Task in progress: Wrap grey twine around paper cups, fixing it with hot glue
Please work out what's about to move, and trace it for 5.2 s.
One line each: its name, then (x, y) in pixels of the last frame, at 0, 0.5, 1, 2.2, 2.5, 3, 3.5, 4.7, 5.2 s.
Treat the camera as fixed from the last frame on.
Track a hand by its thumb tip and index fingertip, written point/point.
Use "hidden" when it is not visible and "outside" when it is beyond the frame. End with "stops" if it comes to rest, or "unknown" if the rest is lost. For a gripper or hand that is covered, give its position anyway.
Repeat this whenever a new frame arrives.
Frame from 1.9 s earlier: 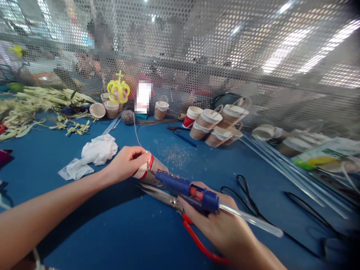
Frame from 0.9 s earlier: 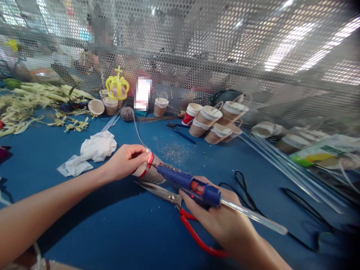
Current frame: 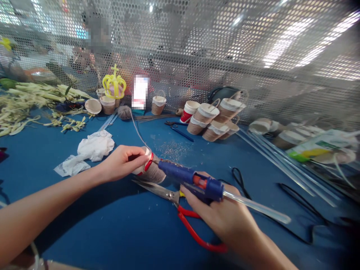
blue hot glue gun: (195, 181) (196, 181) (193, 184) (196, 167) (199, 173) (195, 176) (187, 185) (185, 187) (208, 149)
right hand: (188, 185)/(182, 187) (190, 185)/(185, 189) (190, 187)/(185, 191) (186, 176)/(193, 184) (185, 182)/(197, 192) (186, 183)/(191, 193) (179, 193)/(180, 196) (181, 195)/(180, 195) (194, 160)/(199, 165)

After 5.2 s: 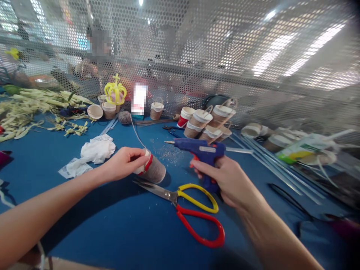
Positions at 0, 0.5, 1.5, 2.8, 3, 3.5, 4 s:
twine-wrapped red and white paper cup: (150, 168) (152, 169) (160, 175) (152, 177) (152, 178) (156, 183) (159, 185)
blue hot glue gun: (202, 151) (180, 141) hidden (179, 151) stops
grey twine strand: (137, 135) (137, 135) (148, 136) (166, 138) (165, 138) (163, 140) (161, 144)
left hand: (149, 156)/(144, 168) (151, 161)/(143, 171) (154, 169)/(145, 179) (152, 156)/(145, 167) (152, 158)/(146, 168) (154, 163)/(147, 174) (155, 166)/(148, 176)
right hand: (190, 161)/(195, 166) (174, 146)/(175, 145) (152, 147)/(147, 149) (171, 141)/(174, 152) (168, 141)/(173, 151) (165, 142)/(169, 151) (163, 143)/(166, 152)

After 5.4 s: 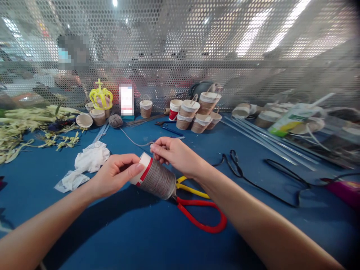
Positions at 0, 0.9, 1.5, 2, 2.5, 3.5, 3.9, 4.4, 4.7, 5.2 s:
twine-wrapped red and white paper cup: (155, 177) (155, 162) (148, 171) (147, 171) (147, 172) (139, 165) stops
blue hot glue gun: (169, 145) (169, 145) (169, 145) (169, 145) (169, 145) (181, 146) (171, 162) (170, 164) stops
grey twine strand: (146, 145) (125, 139) stops
left hand: (142, 165)/(139, 176) (142, 160)/(142, 169) (148, 161)/(147, 164) (144, 157)/(143, 168) (142, 158)/(142, 167) (136, 151)/(134, 161) (137, 152)/(132, 161) (136, 152)/(132, 162) stops
right hand: (150, 146)/(153, 153) (154, 166)/(152, 153) (149, 183)/(148, 158) (150, 182)/(146, 159) (148, 184)/(145, 160) (171, 158)/(176, 165) (167, 172)/(175, 179) (170, 170)/(171, 176) (169, 174)/(174, 180) (169, 172)/(171, 176)

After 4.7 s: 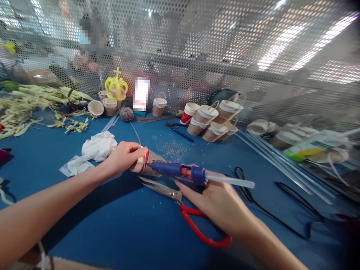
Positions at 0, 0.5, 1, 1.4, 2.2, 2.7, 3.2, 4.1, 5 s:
blue hot glue gun: (182, 173) (184, 171) (185, 173) (189, 168) (191, 163) (192, 161) (193, 164) (184, 174) (191, 162)
left hand: (148, 150)/(141, 160) (148, 151)/(142, 161) (150, 152)/(140, 164) (151, 153)/(144, 167) (151, 153)/(145, 168) (152, 156)/(144, 170) (151, 156)/(145, 169) (149, 154)/(137, 166) (151, 155)/(142, 169)
right hand: (180, 179)/(184, 186) (181, 177)/(182, 182) (180, 178)/(182, 183) (184, 173)/(186, 181) (186, 172)/(187, 178) (185, 170)/(199, 183) (185, 173)/(200, 186) (184, 182)/(182, 186) (184, 169)/(194, 181)

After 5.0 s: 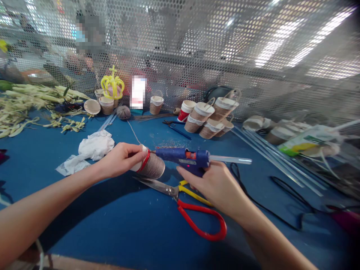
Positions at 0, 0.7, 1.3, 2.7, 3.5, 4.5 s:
twine-wrapped red and white paper cup: (149, 164) (149, 160) (153, 161) (148, 166) (149, 168) (153, 172)
blue hot glue gun: (187, 158) (194, 141) (188, 146) stops
grey twine strand: (133, 132) (133, 132) (133, 132) (162, 143) (160, 140) (151, 142)
left hand: (148, 152)/(139, 166) (146, 149)/(137, 162) (150, 151)/(141, 163) (144, 173)/(148, 161) (143, 174)/(148, 160) (143, 179)/(148, 166)
right hand: (180, 166)/(190, 177) (188, 145)/(191, 152) (160, 160)/(158, 157) (170, 131)/(166, 137) (163, 137)/(161, 143) (153, 147)/(153, 153)

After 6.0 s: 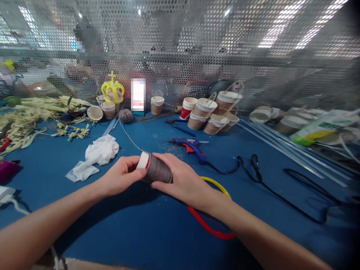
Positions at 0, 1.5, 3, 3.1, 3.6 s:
twine-wrapped red and white paper cup: (155, 169) (157, 181) (153, 166) (151, 164) (150, 163)
blue hot glue gun: (191, 146) (191, 146) (188, 145) (188, 145) (195, 135)
left hand: (148, 171)/(157, 168) (154, 189)/(153, 190) (151, 173)/(153, 167) (149, 170)/(151, 165) (146, 168)/(149, 161)
right hand: (153, 184)/(152, 156) (154, 164)/(140, 160) (190, 149)/(193, 148) (189, 150)/(190, 147) (192, 149)/(196, 151)

